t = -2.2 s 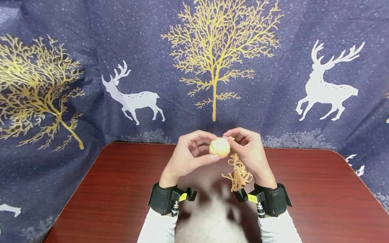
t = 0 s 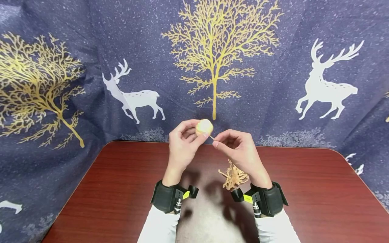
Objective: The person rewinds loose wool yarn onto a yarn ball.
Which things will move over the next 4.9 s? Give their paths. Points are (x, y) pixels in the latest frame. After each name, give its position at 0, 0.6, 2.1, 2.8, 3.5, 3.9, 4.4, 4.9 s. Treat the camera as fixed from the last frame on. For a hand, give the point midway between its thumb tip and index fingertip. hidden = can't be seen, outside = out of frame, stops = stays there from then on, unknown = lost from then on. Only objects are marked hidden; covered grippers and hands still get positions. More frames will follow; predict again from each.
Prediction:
pale orange yarn ball: (204, 128) (216, 156) (208, 138) (220, 155) (208, 129) (203, 128) (217, 153) (215, 143)
left hand: (203, 128) (218, 157) (208, 140) (219, 157) (204, 130) (202, 129) (217, 154) (214, 140)
right hand: (214, 143) (223, 137) (217, 141) (222, 138) (214, 142) (212, 144) (227, 134) (221, 139)

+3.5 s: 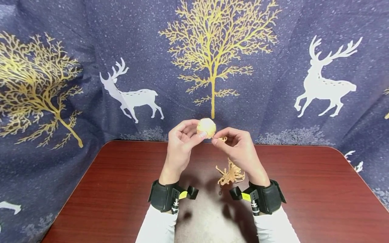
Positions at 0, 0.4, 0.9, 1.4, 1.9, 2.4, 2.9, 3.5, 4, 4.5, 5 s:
pale orange yarn ball: (206, 128) (201, 127) (216, 151) (213, 142) (201, 125) (208, 136) (219, 155) (199, 129) (187, 123) (202, 136) (195, 128)
left hand: (202, 129) (200, 128) (216, 153) (212, 139) (199, 125) (209, 136) (218, 156) (196, 129) (186, 123) (202, 137) (195, 128)
right hand: (213, 141) (210, 143) (225, 133) (219, 138) (211, 144) (220, 137) (225, 134) (223, 138) (216, 151) (231, 132) (229, 145)

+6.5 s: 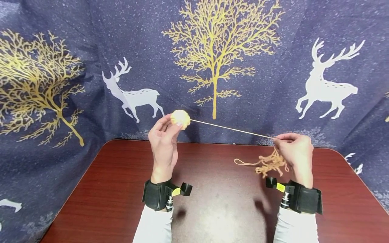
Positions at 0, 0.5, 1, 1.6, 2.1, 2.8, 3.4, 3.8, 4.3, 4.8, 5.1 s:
pale orange yarn ball: (180, 119) (201, 130) (206, 133) (203, 132) (196, 125) (210, 139) (219, 157) (220, 147) (205, 125) (207, 130) (211, 137)
tangle of loose orange yarn: (270, 163) (259, 173) (259, 173) (259, 173) (263, 174) (245, 177) (247, 174) (245, 174) (236, 175) (229, 176) (233, 173)
left hand: (178, 120) (198, 130) (203, 132) (199, 130) (193, 124) (211, 139) (219, 157) (217, 148) (203, 125) (205, 126) (213, 137)
right hand: (274, 140) (250, 146) (213, 139) (209, 144) (213, 148) (221, 142) (227, 137) (223, 140) (213, 146) (214, 145) (220, 143)

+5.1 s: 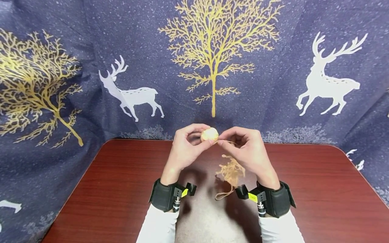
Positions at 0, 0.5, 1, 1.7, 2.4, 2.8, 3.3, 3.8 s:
pale orange yarn ball: (210, 136) (217, 153) (216, 144) (203, 128) (215, 154) (209, 132) (201, 127) (213, 154)
tangle of loose orange yarn: (231, 172) (236, 165) (233, 167) (224, 172) (229, 169) (229, 170) (224, 175) (233, 166)
left hand: (211, 135) (218, 154) (214, 145) (202, 129) (215, 155) (205, 133) (201, 128) (212, 154)
right hand: (219, 142) (227, 138) (223, 139) (214, 147) (223, 140) (216, 141) (214, 143) (223, 137)

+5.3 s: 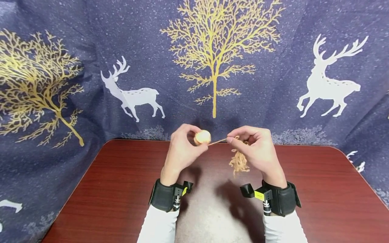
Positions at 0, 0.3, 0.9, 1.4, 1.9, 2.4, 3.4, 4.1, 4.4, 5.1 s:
pale orange yarn ball: (202, 138) (215, 159) (193, 134) (174, 118) (165, 116) (182, 121) (195, 126) (206, 137) (216, 158) (198, 126)
tangle of loose orange yarn: (239, 161) (242, 159) (239, 161) (249, 165) (264, 165) (266, 172) (265, 172) (247, 176) (239, 172) (234, 162)
left hand: (203, 139) (215, 160) (189, 133) (169, 117) (160, 115) (177, 121) (188, 126) (205, 139) (216, 161) (194, 128)
right hand: (228, 138) (238, 133) (228, 143) (235, 151) (251, 150) (255, 161) (210, 136) (224, 142) (236, 134) (221, 144)

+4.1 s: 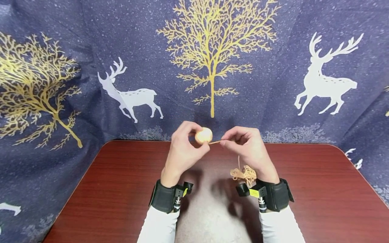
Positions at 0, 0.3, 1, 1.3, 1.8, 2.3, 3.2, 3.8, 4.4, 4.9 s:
pale orange yarn ball: (204, 136) (214, 157) (195, 126) (185, 120) (189, 126) (203, 151) (213, 162) (193, 124) (199, 135) (213, 167)
tangle of loose orange yarn: (245, 175) (237, 171) (232, 162) (231, 172) (238, 172) (250, 156) (242, 156) (231, 170) (235, 165) (236, 160)
left hand: (203, 138) (214, 161) (191, 128) (180, 122) (188, 127) (204, 153) (210, 163) (188, 124) (199, 137) (212, 166)
right hand: (221, 142) (234, 134) (218, 144) (220, 153) (231, 154) (248, 132) (232, 132) (212, 152) (219, 144) (224, 139)

